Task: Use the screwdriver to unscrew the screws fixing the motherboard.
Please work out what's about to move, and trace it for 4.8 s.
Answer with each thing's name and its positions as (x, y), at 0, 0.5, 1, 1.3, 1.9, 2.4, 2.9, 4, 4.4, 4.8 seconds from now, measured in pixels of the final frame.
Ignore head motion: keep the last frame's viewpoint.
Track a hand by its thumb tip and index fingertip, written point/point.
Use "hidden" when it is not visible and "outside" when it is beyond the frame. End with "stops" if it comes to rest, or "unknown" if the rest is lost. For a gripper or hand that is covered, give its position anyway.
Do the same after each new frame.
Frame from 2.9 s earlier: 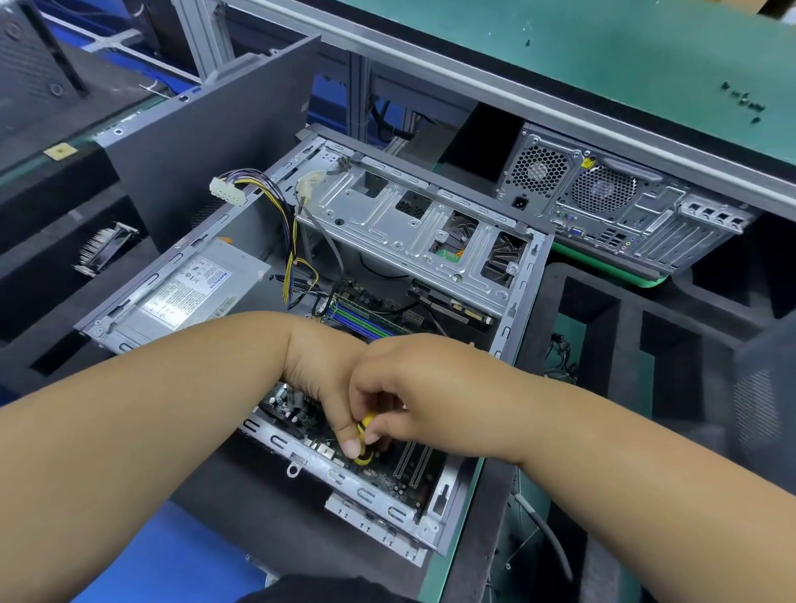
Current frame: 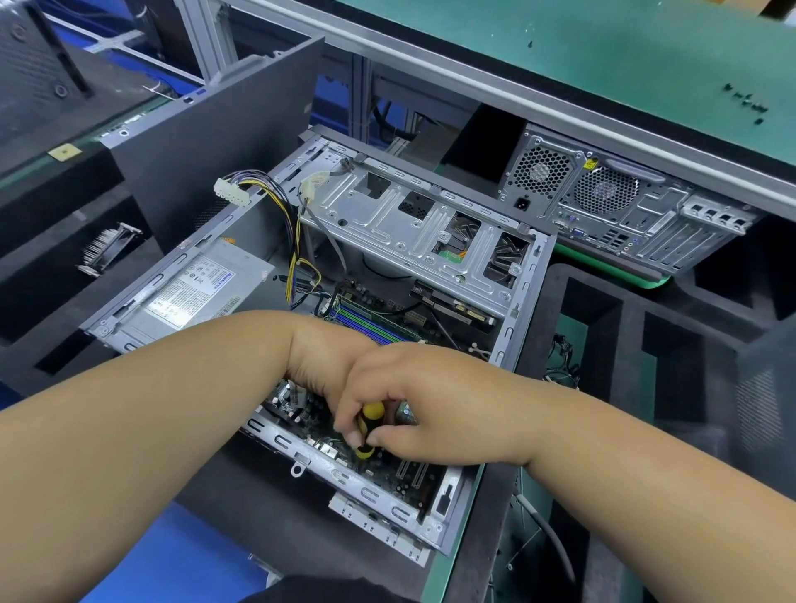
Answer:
yellow and black screwdriver: (368, 434) (372, 439) (371, 433) (370, 434) (370, 434) (374, 442) (392, 401) (398, 391) (467, 296) (470, 297)
right hand: (380, 434)/(346, 429) (405, 423)/(358, 438) (355, 412)/(365, 388) (388, 417)/(359, 409) (385, 416)/(355, 400) (375, 434)/(356, 420) (397, 381)/(379, 372) (403, 372)/(389, 366) (492, 268)/(478, 261) (505, 267)/(491, 259)

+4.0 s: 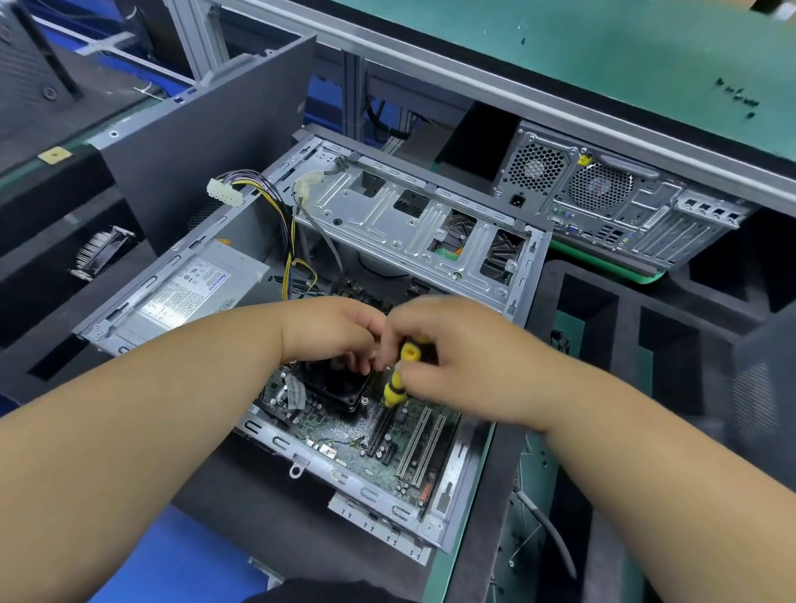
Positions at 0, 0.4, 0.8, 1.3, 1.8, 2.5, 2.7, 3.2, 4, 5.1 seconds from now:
yellow and black screwdriver: (396, 390) (463, 293) (466, 294) (629, 237) (720, 320) (583, 290) (500, 299) (414, 399) (398, 455) (411, 466)
left hand: (374, 354)/(388, 360) (399, 300)/(415, 349) (399, 346)/(408, 351) (520, 341)/(527, 345) (619, 488)/(630, 493) (545, 402)/(565, 412) (452, 364)/(457, 379) (362, 378)/(371, 388) (367, 366)/(381, 376) (377, 376)/(402, 382)
right hand: (401, 371)/(386, 365) (488, 264)/(474, 257) (500, 263)/(486, 256) (674, 215)/(676, 213) (762, 306)/(773, 302) (616, 264)/(618, 255) (522, 278)/(516, 271) (410, 383)/(401, 381) (397, 461)/(375, 458) (410, 498)/(396, 455)

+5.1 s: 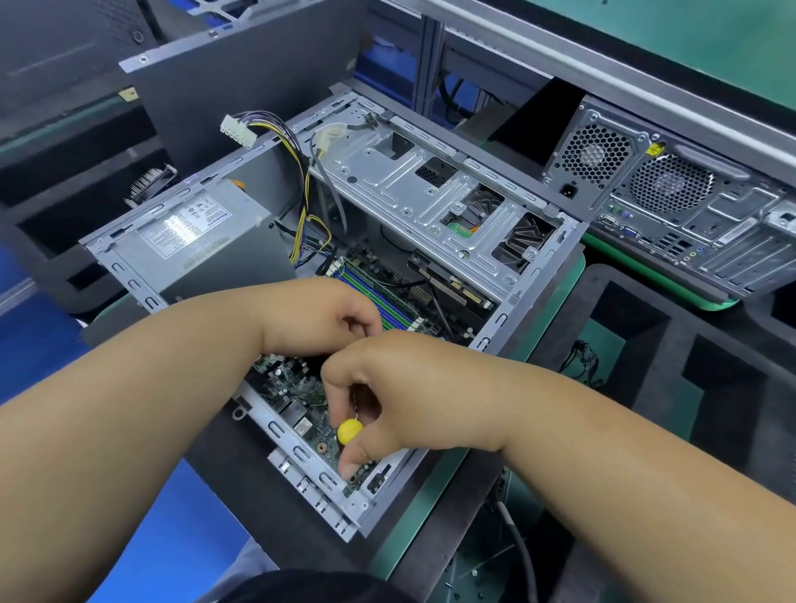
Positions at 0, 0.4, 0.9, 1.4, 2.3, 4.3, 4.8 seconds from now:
left hand: (356, 343)/(377, 354) (335, 397)/(368, 396) (323, 429)/(355, 429) (327, 439)/(364, 437) (333, 442)/(373, 439) unknown
right hand: (339, 470)/(338, 422) (346, 467)/(314, 439) (360, 435)/(333, 417) (340, 443)/(337, 403) (346, 434)/(353, 408) (364, 441)/(324, 434) (358, 433)/(329, 425)

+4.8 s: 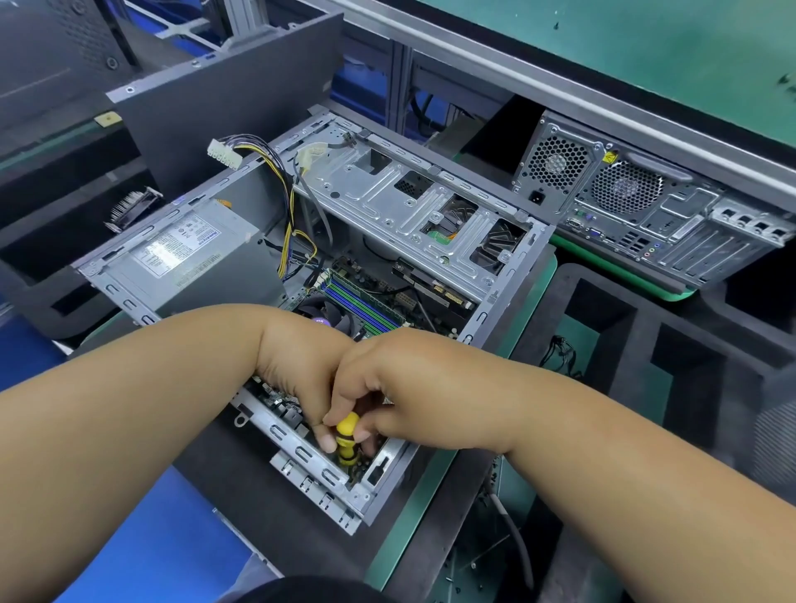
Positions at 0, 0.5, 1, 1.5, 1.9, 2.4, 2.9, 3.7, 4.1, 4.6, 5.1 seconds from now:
yellow and black screwdriver: (348, 446) (350, 440) (348, 438) (357, 437) (351, 435) (347, 441) (355, 447) (357, 431) (339, 444) (348, 442) (352, 434)
right hand: (356, 430)/(328, 425) (348, 436)/(343, 417) (336, 434)/(340, 410) (379, 414)/(336, 422) (357, 428)/(338, 409) (339, 437)/(341, 420) (369, 435)/(332, 438) (329, 437)/(342, 408) (350, 450)/(321, 431) (325, 452)/(341, 423) (365, 443)/(355, 416)

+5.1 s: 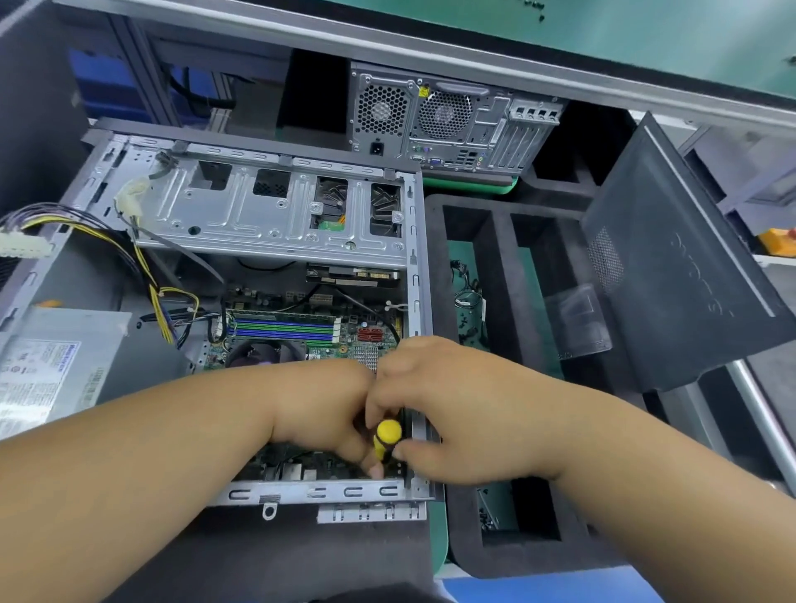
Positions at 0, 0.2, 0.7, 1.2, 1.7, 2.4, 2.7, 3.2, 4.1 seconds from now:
yellow and black screwdriver: (384, 443) (389, 439) (389, 421) (379, 440) (378, 428) (371, 432) (371, 394) (385, 357) (656, 279)
left hand: (383, 467)/(374, 447) (387, 468)/(385, 447) (393, 464)/(385, 441) (376, 462)/(383, 442) (355, 446)/(359, 425) (351, 432)/(352, 428) (346, 431)/(359, 416) (359, 395)/(349, 395) (557, 349)/(551, 316)
right hand: (401, 441)/(376, 426) (380, 447)/(361, 425) (359, 435)/(366, 418) (395, 432)/(351, 433) (372, 424)/(378, 410) (360, 425)/(367, 412) (368, 377)/(369, 364) (394, 339)/(394, 320) (696, 310)/(679, 297)

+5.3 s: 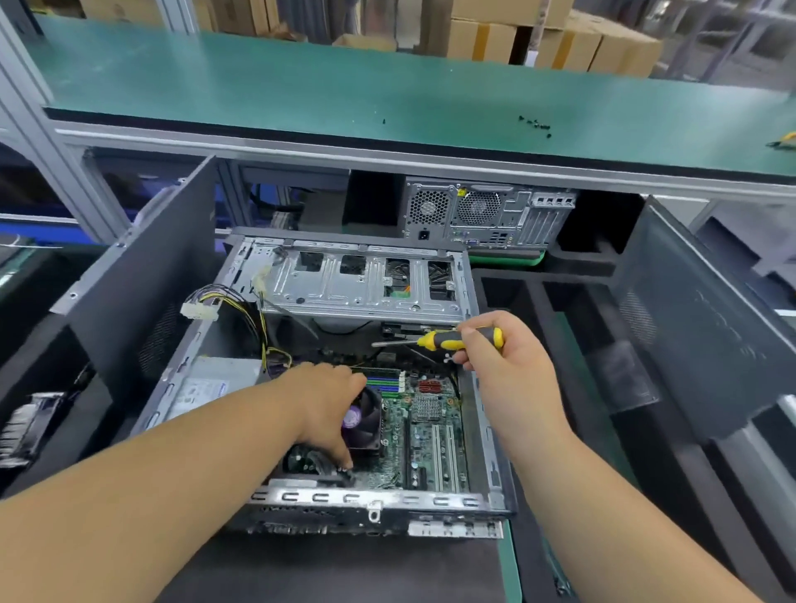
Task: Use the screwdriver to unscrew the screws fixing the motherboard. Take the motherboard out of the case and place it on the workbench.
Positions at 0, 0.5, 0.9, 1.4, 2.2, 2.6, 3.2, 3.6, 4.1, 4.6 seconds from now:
yellow and black screwdriver: (440, 339) (424, 348) (425, 349) (501, 334) (651, 442) (629, 475) (636, 477) (650, 503) hidden hidden
green motherboard with CPU fan: (379, 429) (376, 423) (373, 418) (387, 403) (387, 403) (387, 403) (387, 403) (387, 403) (387, 403) (353, 434)
left hand: (349, 470)/(354, 394) (345, 457)/(352, 393) (349, 442)/(352, 379) (398, 354)/(394, 333) (580, 396)/(580, 384) (592, 406)/(589, 398) (584, 403)/(583, 396) (523, 392)/(525, 384) (362, 381)/(363, 367) (309, 372)/(319, 361)
right hand: (468, 329)/(460, 331) (455, 341)/(448, 343) (457, 341)/(447, 345) (525, 358)/(505, 350) (643, 466)/(632, 451) (623, 485)/(622, 481) (623, 471)/(631, 470) (565, 388)/(564, 375) (428, 371)/(422, 359) (333, 426)/(318, 401)

